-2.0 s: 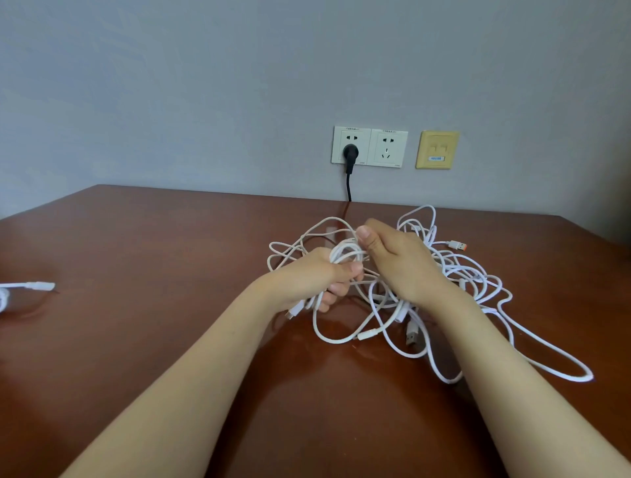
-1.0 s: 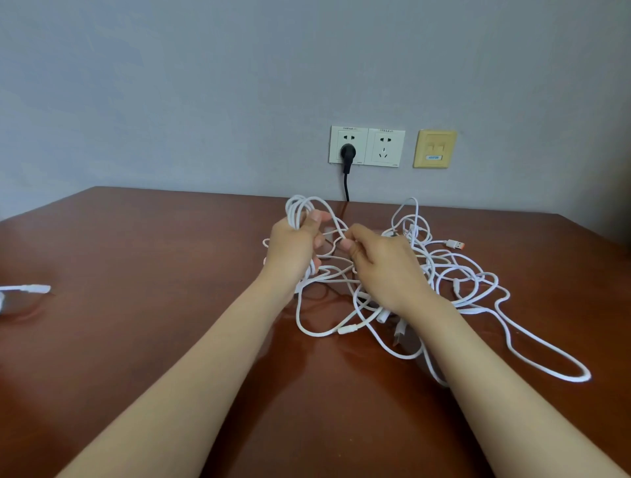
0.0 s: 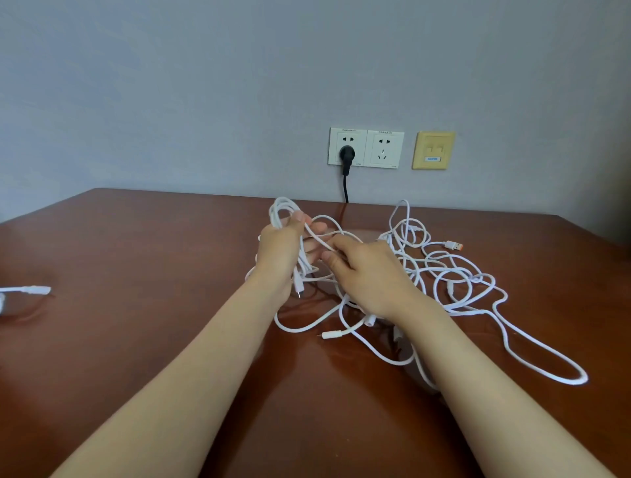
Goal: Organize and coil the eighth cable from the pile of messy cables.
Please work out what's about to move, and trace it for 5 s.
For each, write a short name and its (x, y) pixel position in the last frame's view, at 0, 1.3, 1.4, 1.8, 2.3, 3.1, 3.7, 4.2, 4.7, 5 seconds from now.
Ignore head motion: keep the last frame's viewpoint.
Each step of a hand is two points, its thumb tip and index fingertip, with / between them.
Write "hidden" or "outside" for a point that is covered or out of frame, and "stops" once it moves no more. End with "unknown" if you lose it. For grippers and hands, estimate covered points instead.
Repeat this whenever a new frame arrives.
white charging cable (eighth): (294, 239) (313, 272) (318, 272) (329, 288) (314, 257) (309, 231) (259, 239) (295, 254) (320, 262) (287, 238)
left hand: (298, 211)/(310, 220) (319, 205)/(349, 266) (323, 208)/(343, 269) unknown
right hand: (323, 242)/(321, 248) (321, 242)/(336, 237) (323, 242)/(335, 221) (342, 245)/(332, 255) (340, 230)/(333, 218) (328, 248)/(329, 262) (326, 254)/(335, 266) (328, 236)/(330, 245) (335, 233)/(356, 254) (343, 243)/(343, 250)

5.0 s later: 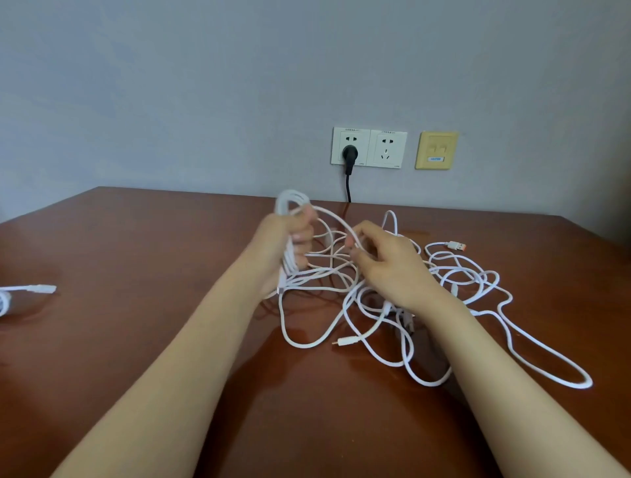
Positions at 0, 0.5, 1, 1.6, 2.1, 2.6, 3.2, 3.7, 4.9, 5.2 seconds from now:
white charging cable (eighth): (291, 239) (262, 235) (332, 249) (353, 254) (354, 261) (359, 269) (360, 259) (340, 259) (333, 222) (326, 229)
left hand: (314, 214)/(316, 224) (269, 207)/(276, 212) (332, 269)/(353, 260) (364, 271)/(358, 259) (369, 284)/(376, 263) (379, 261)/(393, 279) (356, 272)/(363, 283) (324, 276)/(330, 290) (322, 229)/(332, 248) (311, 240)/(321, 257)
right hand: (347, 244)/(347, 251) (363, 260)/(349, 248) (334, 231)/(332, 227) (338, 225)/(369, 248) (351, 228)/(373, 258) (370, 217)/(387, 250) (359, 222)/(373, 257) (344, 240)/(354, 258) (339, 227)/(350, 258) (330, 249)/(332, 256)

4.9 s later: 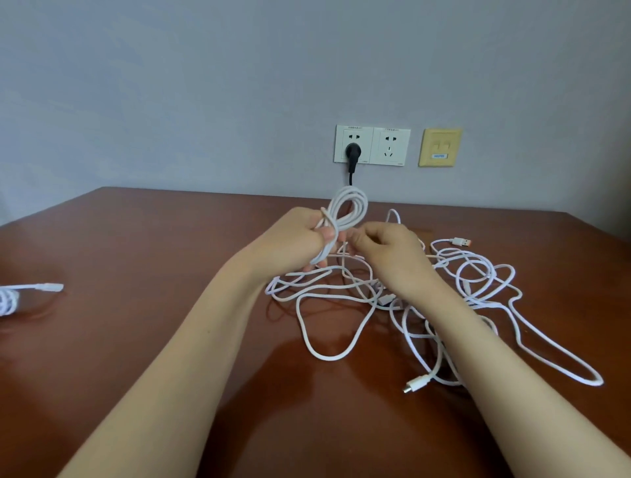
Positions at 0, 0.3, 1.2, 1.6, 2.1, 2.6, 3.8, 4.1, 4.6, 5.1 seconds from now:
white charging cable (eighth): (338, 219) (331, 226) (334, 260) (379, 285) (353, 226) (339, 222) (348, 234) (359, 240) (363, 247) (355, 244)
left hand: (327, 226)/(338, 244) (317, 237)/(327, 254) (326, 261)/(340, 248) (360, 291)/(385, 290) (348, 234)/(360, 207) (333, 224)/(349, 218) (346, 262)/(366, 222) (343, 255)/(366, 215) (356, 256)/(379, 219) (357, 252)/(363, 208)
right hand: (345, 224)/(356, 254) (335, 246)/(338, 253) (366, 260)/(352, 252) (362, 263)/(368, 257) (361, 236)/(356, 238) (360, 219)/(348, 202) (363, 239)/(367, 245) (368, 250)/(366, 255) (371, 249)/(363, 248) (361, 228)/(355, 237)

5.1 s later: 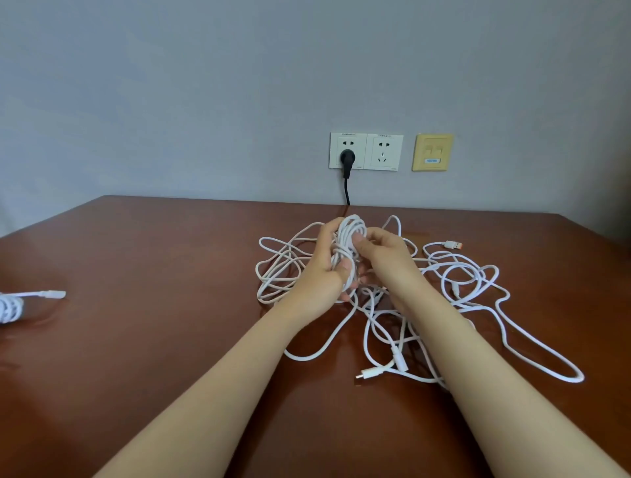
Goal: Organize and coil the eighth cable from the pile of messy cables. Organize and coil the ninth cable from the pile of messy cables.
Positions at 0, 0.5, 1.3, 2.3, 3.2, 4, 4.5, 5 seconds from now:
white charging cable (eighth): (346, 248) (343, 243) (289, 236) (81, 249) (66, 273) (54, 273) stops
white charging cable (ninth): (466, 290) (466, 290) (466, 290) (466, 290) (466, 290) (466, 290) (441, 316) (377, 284)
left hand: (348, 256)/(352, 213) (346, 235)/(347, 208) (277, 237)/(275, 208) (43, 234)/(58, 231) (32, 246)/(43, 256) (261, 261)/(268, 268) (370, 318)/(355, 335) (313, 258)/(308, 266)
right hand: (351, 234)/(346, 242) (352, 228)/(344, 232) (288, 251)/(286, 242) (84, 264)/(85, 241) (114, 266)/(101, 257) (318, 253)/(301, 263) (379, 282)/(355, 283) (344, 271)/(342, 268)

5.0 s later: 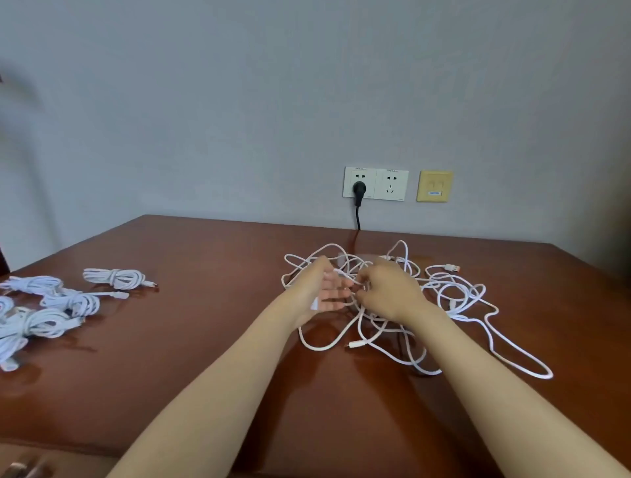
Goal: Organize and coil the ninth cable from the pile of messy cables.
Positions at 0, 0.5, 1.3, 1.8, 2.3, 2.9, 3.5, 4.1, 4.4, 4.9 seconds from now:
white charging cable (ninth): (385, 296) (373, 277) (373, 292) (365, 287) (351, 285) (349, 283) (343, 290) (355, 307) (367, 309) (350, 299)
left hand: (333, 273)/(330, 278) (302, 257)/(300, 265) (323, 249)/(343, 257) (349, 259)/(370, 265) (333, 254)/(343, 257) (327, 239)/(348, 246) (305, 234)/(314, 247) (347, 235)/(355, 286) (376, 274)/(365, 296) (340, 252)/(340, 276)
right hand: (358, 285)/(355, 283) (372, 267)/(382, 257) (364, 251)/(366, 262) (351, 259)/(353, 266) (346, 273)/(341, 274) (334, 273)/(336, 277) (328, 290)/(353, 301) (339, 268)/(349, 264) (360, 276)/(362, 279) (356, 266)/(364, 277)

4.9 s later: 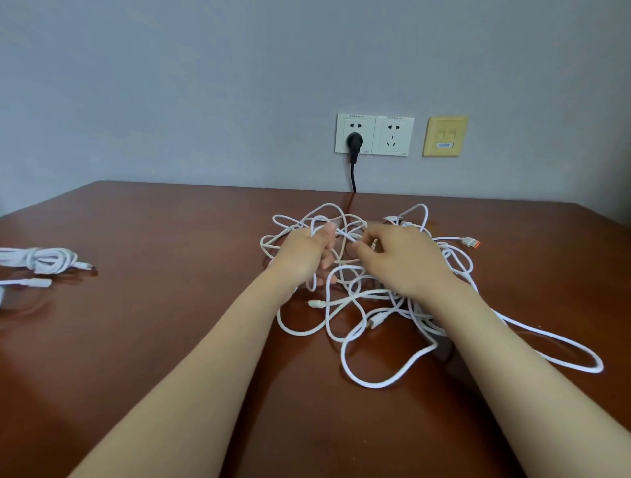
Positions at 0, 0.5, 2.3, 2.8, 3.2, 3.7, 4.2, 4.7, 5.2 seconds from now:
white charging cable (ninth): (345, 271) (340, 268) (341, 280) (349, 279) (346, 277) (347, 277) (327, 253) (324, 258) (299, 247)
left hand: (332, 217)/(332, 248) (327, 206)/(339, 238) (321, 187)/(346, 241) unknown
right hand: (353, 234)/(363, 249) (341, 233)/(346, 248) (328, 233)/(333, 233) (341, 236)/(356, 239) (349, 229)/(340, 228) (351, 233)/(348, 235) (348, 230)/(345, 240) (331, 240)/(333, 251) (322, 248)/(324, 249)

